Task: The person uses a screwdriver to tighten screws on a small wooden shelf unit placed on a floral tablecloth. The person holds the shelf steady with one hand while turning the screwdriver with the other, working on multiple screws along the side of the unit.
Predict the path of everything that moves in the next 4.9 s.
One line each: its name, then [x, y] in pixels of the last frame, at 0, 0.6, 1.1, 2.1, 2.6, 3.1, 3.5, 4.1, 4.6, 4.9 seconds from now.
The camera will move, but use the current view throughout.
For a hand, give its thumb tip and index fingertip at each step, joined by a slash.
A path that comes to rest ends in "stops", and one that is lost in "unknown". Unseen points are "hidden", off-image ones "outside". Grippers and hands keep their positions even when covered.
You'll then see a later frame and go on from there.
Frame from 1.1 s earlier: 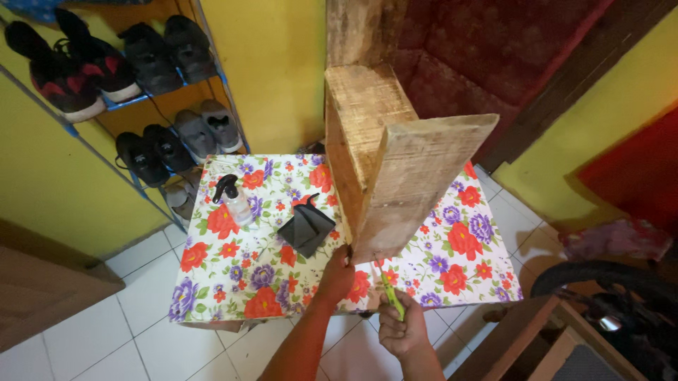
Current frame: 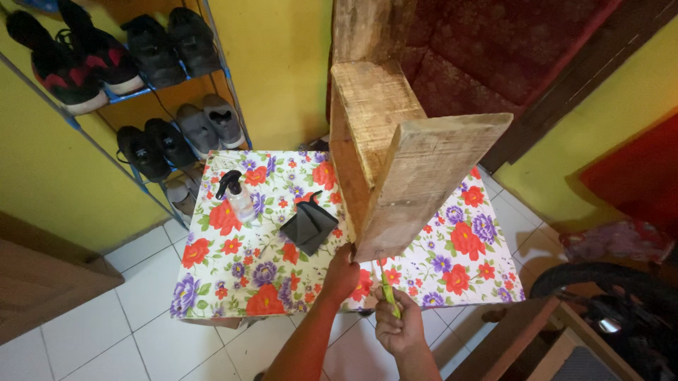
left hand: [352, 263]/[353, 248] [353, 263]/[353, 247] [352, 264]/[354, 248] [350, 266]/[351, 245] [351, 268]/[354, 252] [393, 288]/[391, 298] [391, 286]/[391, 298] [385, 292]/[386, 298] [388, 294]/[389, 301] [386, 295]/[386, 304]
right hand: [400, 288]/[383, 292] [396, 286]/[381, 294] [398, 287]/[385, 290] [392, 289]/[387, 295] [387, 291]/[393, 302] [411, 296]/[396, 296] [399, 300]/[386, 313] [396, 308]/[377, 315] [393, 311]/[386, 310] [403, 311]/[388, 319]

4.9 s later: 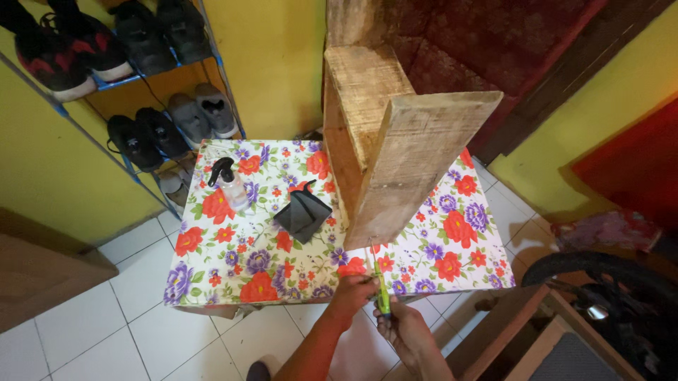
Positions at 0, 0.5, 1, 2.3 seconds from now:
right hand: [395, 298]/[380, 305] [382, 297]/[386, 300] [381, 299]/[383, 293] [385, 294]/[389, 295]

